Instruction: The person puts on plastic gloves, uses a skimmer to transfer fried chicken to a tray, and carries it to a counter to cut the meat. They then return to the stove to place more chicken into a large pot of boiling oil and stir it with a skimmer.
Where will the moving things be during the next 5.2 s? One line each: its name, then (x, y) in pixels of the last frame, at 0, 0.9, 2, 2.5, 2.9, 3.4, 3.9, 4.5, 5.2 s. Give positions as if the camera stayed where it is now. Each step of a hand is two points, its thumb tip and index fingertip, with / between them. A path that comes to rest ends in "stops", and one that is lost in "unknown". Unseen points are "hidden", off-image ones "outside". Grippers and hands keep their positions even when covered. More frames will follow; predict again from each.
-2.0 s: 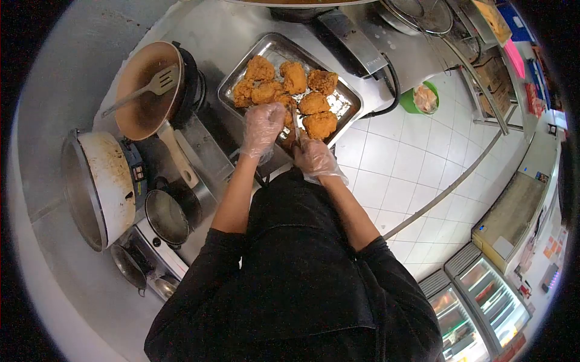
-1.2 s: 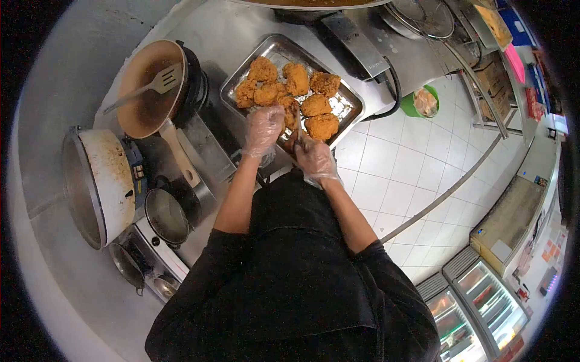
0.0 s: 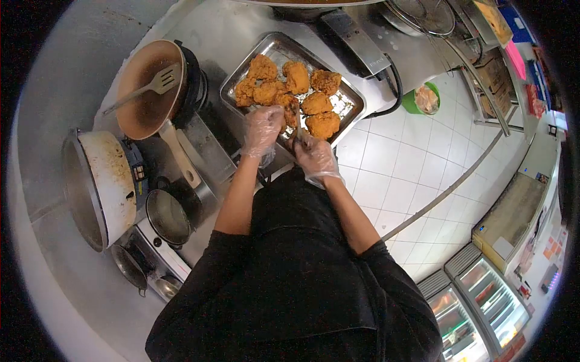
kitchen scissors: (298, 129) (290, 126) (330, 126) (364, 115) (367, 86) (351, 74) (345, 69) stops
left hand: (282, 112)/(281, 109) (283, 112)/(282, 110) (287, 100)/(282, 98) (306, 120)/(297, 101) (277, 137)/(272, 138) (284, 159)/(281, 162) (268, 147)/(260, 145) (251, 175)/(252, 173) (252, 141)/(253, 139)
right hand: (295, 144)/(297, 136) (287, 144)/(297, 143) (326, 137)/(329, 133) (364, 126)/(367, 122) (374, 96)/(378, 92) (372, 88)/(369, 85) (291, 117)/(294, 101) (293, 113)/(287, 92) (292, 108)/(291, 98)

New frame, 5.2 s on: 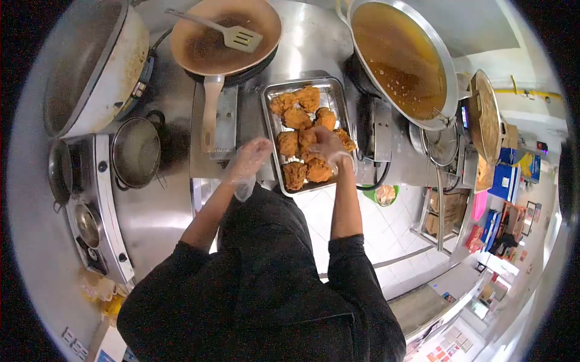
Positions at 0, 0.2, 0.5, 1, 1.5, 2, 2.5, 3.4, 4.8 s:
steel tray of fried chicken: (309, 134) (309, 134) (312, 135) (305, 140) (340, 220) (367, 269) (404, 312) (454, 290) (494, 241)
left hand: (270, 149)/(269, 146) (273, 146)/(272, 143) (299, 89)/(296, 86) (298, 87)/(293, 86) (349, 189)/(341, 182) (388, 246)/(383, 242) (431, 303)/(429, 301) (470, 282)/(469, 281) (503, 233)/(503, 232)
right hand: (309, 145)/(312, 136) (324, 149)/(326, 142) (336, 170)/(342, 169) (334, 190)/(328, 189) (366, 264)/(362, 261) (375, 303)/(372, 302) (397, 338)/(394, 337) (452, 309)/(451, 308) (496, 254)/(494, 253)

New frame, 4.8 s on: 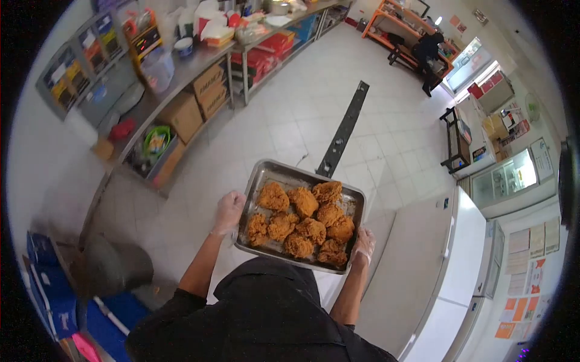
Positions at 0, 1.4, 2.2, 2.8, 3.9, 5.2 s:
steel tray of fried chicken: (300, 217) (329, 40) (317, 21) (311, 22) stops
white-handled knife: hidden hidden (288, 13) (288, 13) (298, 14) (313, 9)
left hand: (241, 197)/(239, 199) (314, 20)/(312, 25) (310, 13)/(308, 16) (301, 12)/(300, 14) (286, 12)/(287, 13) (306, 24)/(304, 26)
right hand: (361, 227)/(358, 227) (350, 36)/(350, 38) (327, 13)/(327, 14) (314, 3)/(313, 3) (303, 14)/(303, 15) (314, 5)/(315, 6)

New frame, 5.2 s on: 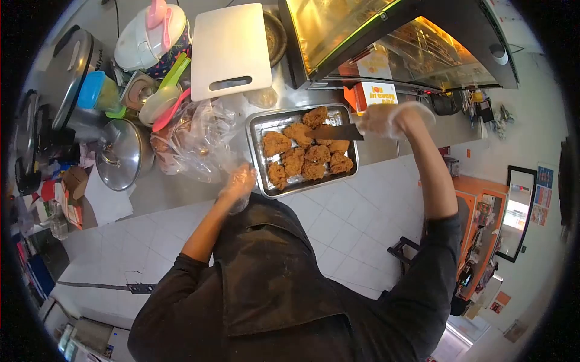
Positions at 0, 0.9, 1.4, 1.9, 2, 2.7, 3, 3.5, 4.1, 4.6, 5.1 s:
white-handled knife: (346, 132) (330, 157) (290, 53) (273, 48) (271, 52) (271, 52) (271, 52) hidden hidden hidden hidden
left hand: (254, 170)/(249, 165) (259, 167)/(252, 164) (255, 167)/(249, 164) (253, 167)/(252, 170) (254, 168)/(252, 171) (257, 170)/(254, 178) (255, 175)/(251, 179) (201, 281)/(202, 279) (195, 323)/(195, 322) (173, 341)/(173, 339) (104, 347)/(106, 346)
right hand: (360, 129)/(369, 131) (348, 173)/(350, 172) (297, 80)/(300, 72) (280, 73)/(282, 72) (283, 76)/(285, 73) (335, 175)/(326, 178) (334, 180)/(327, 180) (247, 218)/(249, 220) (171, 279)/(173, 277) (107, 314)/(108, 313) (102, 307)/(103, 306)

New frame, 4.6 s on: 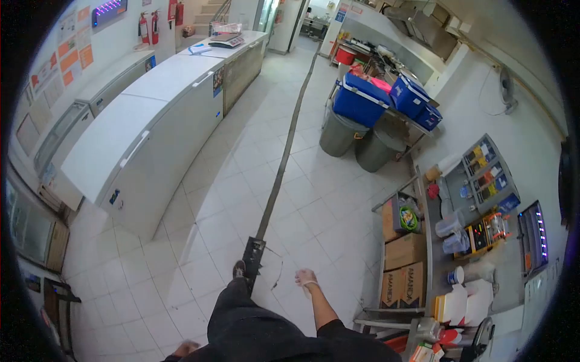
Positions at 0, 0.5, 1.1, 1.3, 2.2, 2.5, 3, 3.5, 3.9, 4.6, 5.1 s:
left hand: (197, 344)/(198, 343) (238, 134)/(234, 139) (228, 124)/(228, 125) (249, 94)/(250, 97) (291, 67)/(290, 69) (309, 55)/(308, 56) (322, 56)/(321, 58) (339, 57)/(338, 57) (354, 55)/(353, 56) (347, 54)/(346, 55) (341, 54)/(340, 55)
right hand: (298, 274)/(296, 277) (295, 242)/(293, 244) (301, 107)/(301, 109) (303, 107)/(303, 109) (327, 58)/(327, 60) (339, 57)/(339, 58) (356, 59)/(356, 60) (363, 67)/(363, 67) (371, 64)/(371, 65) (370, 41)/(370, 41) (361, 51)/(361, 52)

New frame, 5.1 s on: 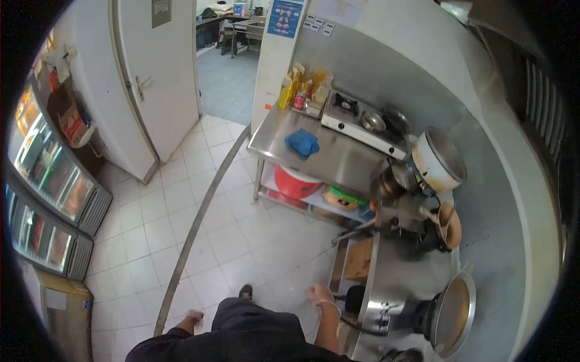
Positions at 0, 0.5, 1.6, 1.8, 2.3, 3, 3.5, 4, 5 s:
left hand: (206, 314)/(207, 311) (243, 205)/(239, 212) (228, 165)/(227, 169) (228, 165)/(227, 170) (228, 169)/(228, 173) (229, 172)/(229, 176) (224, 163)/(224, 166) (225, 166)/(225, 170) (264, 138)/(262, 142)
right hand: (308, 290)/(313, 288) (336, 141)/(338, 140) (312, 30)/(313, 27) (313, 29)/(314, 25) (304, 44)/(308, 44) (310, 30)/(314, 27) (312, 30)/(314, 26) (315, 30)/(316, 24) (329, 192)/(330, 200)

